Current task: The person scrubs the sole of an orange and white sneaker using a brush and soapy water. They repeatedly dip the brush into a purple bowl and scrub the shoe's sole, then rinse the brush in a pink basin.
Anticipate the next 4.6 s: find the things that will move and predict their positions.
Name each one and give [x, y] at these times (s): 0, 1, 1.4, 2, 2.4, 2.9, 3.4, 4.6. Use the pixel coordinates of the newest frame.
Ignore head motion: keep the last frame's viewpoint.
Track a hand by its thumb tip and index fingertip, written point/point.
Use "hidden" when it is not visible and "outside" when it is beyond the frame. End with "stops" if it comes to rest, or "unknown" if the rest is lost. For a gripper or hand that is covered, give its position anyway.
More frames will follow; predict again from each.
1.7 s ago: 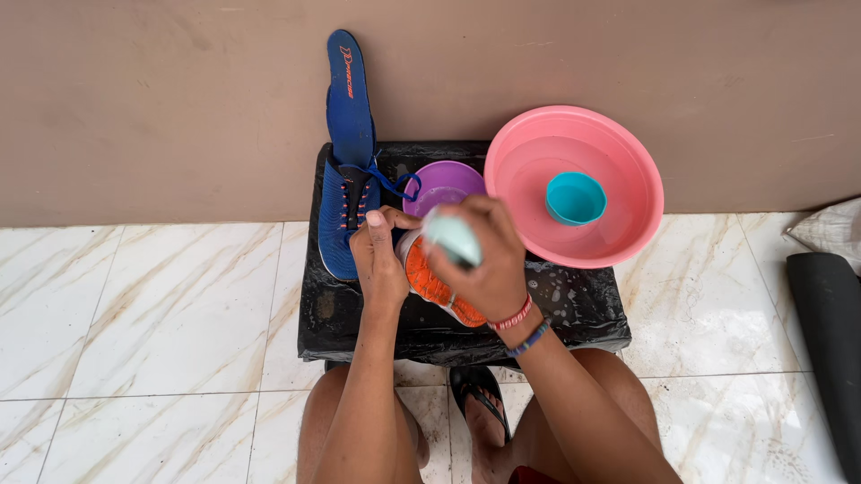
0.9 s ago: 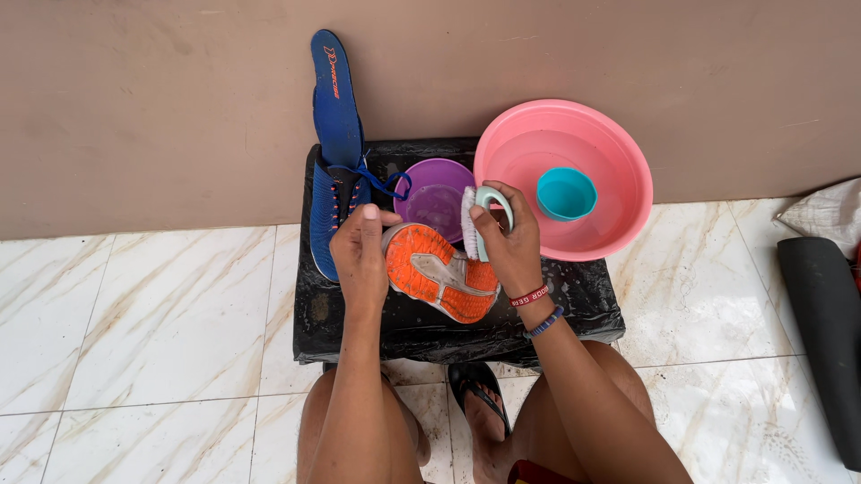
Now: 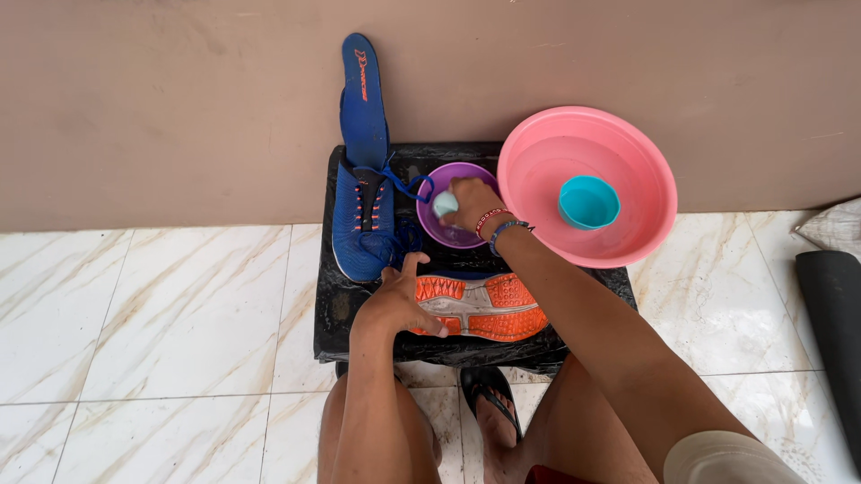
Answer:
sneaker with orange and white sole: [471, 307] [487, 298] [494, 300] stops
mint green scrub brush: [445, 204] [481, 288] [486, 299] [451, 311] [447, 311] [466, 298] [499, 292] [487, 294]
left hand: [448, 339]/[427, 265] [455, 319]/[453, 271] [457, 346]/[461, 277] [447, 327]/[453, 282] [445, 343]/[440, 285] [450, 344]/[440, 284] [455, 343]/[439, 285] [453, 337]/[439, 284]
right hand: [444, 222]/[453, 197] [488, 311]/[490, 283] [473, 310]/[488, 294] [442, 316]/[452, 308] [438, 315]/[448, 309] [455, 302]/[465, 292] [493, 294]/[509, 283] [478, 298]/[488, 289]

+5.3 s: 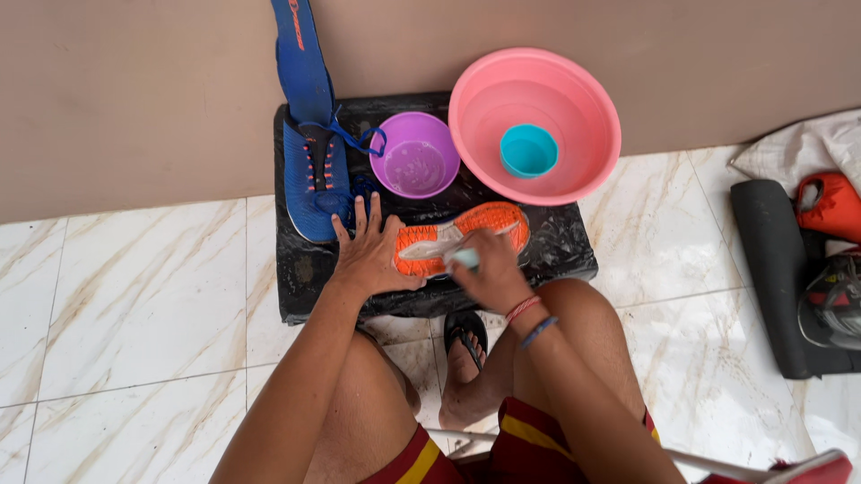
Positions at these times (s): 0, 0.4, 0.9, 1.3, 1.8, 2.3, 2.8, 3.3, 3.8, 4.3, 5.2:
sneaker with orange and white sole: [460, 242] [458, 241] [457, 242] [456, 245] [461, 243] [460, 241] [462, 240] [459, 242] [462, 241] [463, 241] [443, 249]
mint green scrub brush: [464, 258] [463, 255] [478, 226] [471, 216] [450, 224] [420, 255] [423, 249] [460, 229] [445, 235] [427, 240] [493, 226]
left hand: [421, 286]/[399, 234] [423, 285]/[398, 233] [423, 285]/[398, 234] [423, 287]/[400, 235] [428, 286]/[401, 234] [421, 281]/[400, 233] [426, 284]/[399, 234] [425, 285]/[400, 233] [431, 285]/[401, 233] [425, 284]/[401, 234] [402, 289]/[385, 232]
right hand: [451, 266]/[461, 251] [452, 260]/[466, 246] [471, 227]/[486, 222] [459, 221]/[479, 213] [440, 231]/[456, 217] [410, 260]/[421, 250] [412, 258]/[420, 243] [450, 235]/[467, 225] [435, 242]/[450, 225] [417, 244]/[427, 231] [484, 218]/[494, 220]

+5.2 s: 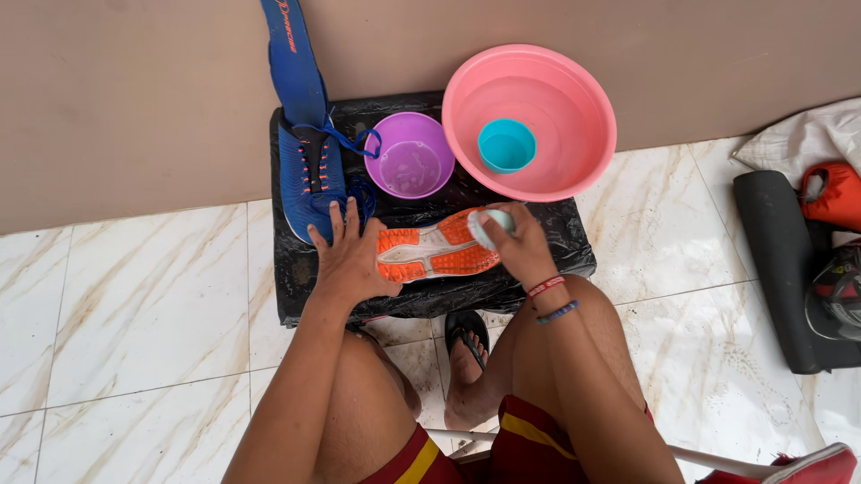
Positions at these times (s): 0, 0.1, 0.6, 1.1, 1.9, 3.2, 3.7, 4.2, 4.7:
mint green scrub brush: [490, 226] [504, 229] [441, 260] [484, 220] [470, 256] [476, 246] [466, 262] [454, 282] [449, 288]
left hand: [399, 290]/[382, 234] [399, 294]/[383, 231] [422, 291]/[413, 238] [418, 292]/[416, 240] stops
right hand: [480, 218]/[491, 220] [499, 213]/[504, 216] [432, 268]/[439, 255] [474, 226]/[491, 217] [456, 264]/[474, 252] [468, 251]/[482, 244] [456, 269]/[470, 255] [439, 292]/[452, 277] [434, 298]/[446, 281]

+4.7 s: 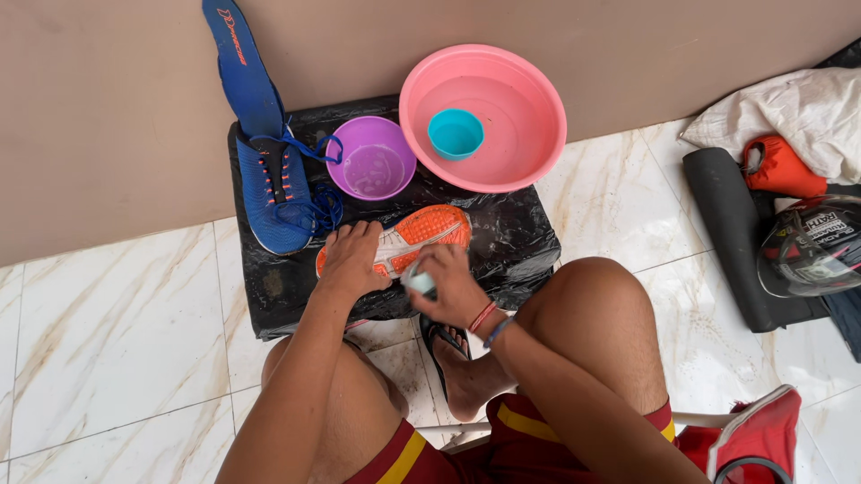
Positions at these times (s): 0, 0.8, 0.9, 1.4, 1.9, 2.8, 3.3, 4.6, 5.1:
sneaker with orange and white sole: [393, 247] [375, 235] [377, 236] [393, 250] stops
mint green scrub brush: [420, 281] [478, 223] [481, 219] [450, 196] [436, 193] [438, 213] [419, 237] [417, 243] [399, 258]
left hand: [387, 284]/[379, 238] [372, 274]/[349, 220] [374, 274]/[350, 221] [385, 281]/[379, 226] [372, 294]/[379, 229] stops
right hand: [407, 292]/[416, 275] [470, 225]/[484, 221] [467, 216]/[483, 217] [461, 168]/[452, 186] [432, 172]/[436, 181] [430, 219]/[442, 205] [412, 250]/[420, 236] [416, 254]/[415, 238] [395, 268]/[395, 253]

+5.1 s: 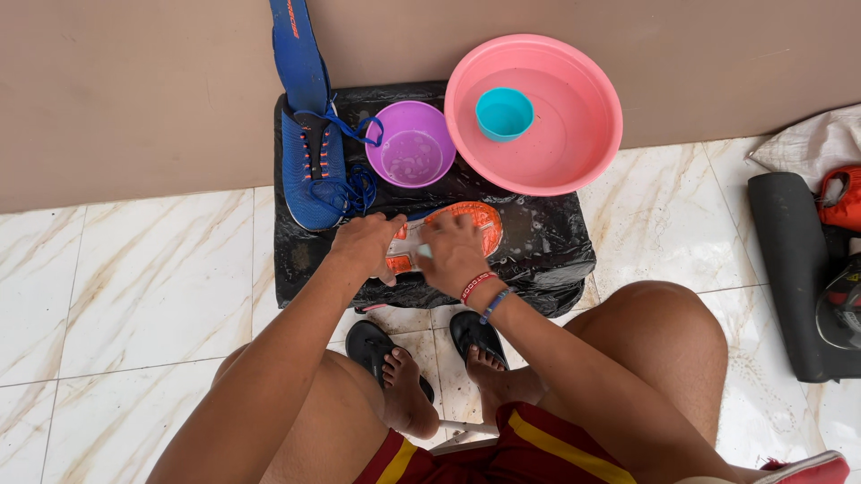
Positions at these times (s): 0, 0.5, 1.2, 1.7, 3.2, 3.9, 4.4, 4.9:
mint green scrub brush: [425, 250] [425, 247] [425, 247] [425, 247] [415, 183] [440, 238] [457, 225] [469, 222]
left hand: [391, 285]/[403, 219] [391, 284]/[403, 217] [393, 284]/[403, 217] [388, 284]/[401, 218] [400, 273]/[407, 212] [408, 274]/[406, 219] stops
right hand: [420, 260]/[422, 245] [415, 260]/[416, 244] [444, 243]/[448, 229] [422, 256]/[426, 241] [409, 190]/[415, 175] [431, 247]/[430, 233] [449, 237]/[455, 221] [463, 235]/[473, 213]

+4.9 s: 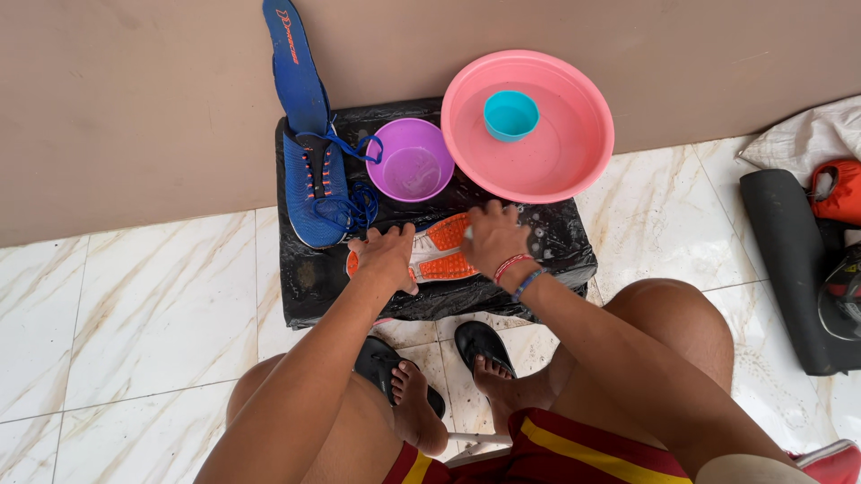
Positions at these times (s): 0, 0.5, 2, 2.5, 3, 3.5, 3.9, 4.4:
mint green scrub brush: [470, 233] [434, 256] [433, 255] [465, 226] [482, 214] [440, 246] [428, 242] [448, 225]
right hand: [464, 245]/[473, 224] [433, 266]/[430, 251] [423, 263]/[432, 251] [455, 234]/[470, 222] [473, 223]/[490, 211] [432, 256]/[441, 238] [420, 252]/[430, 236] [441, 233]/[452, 219]

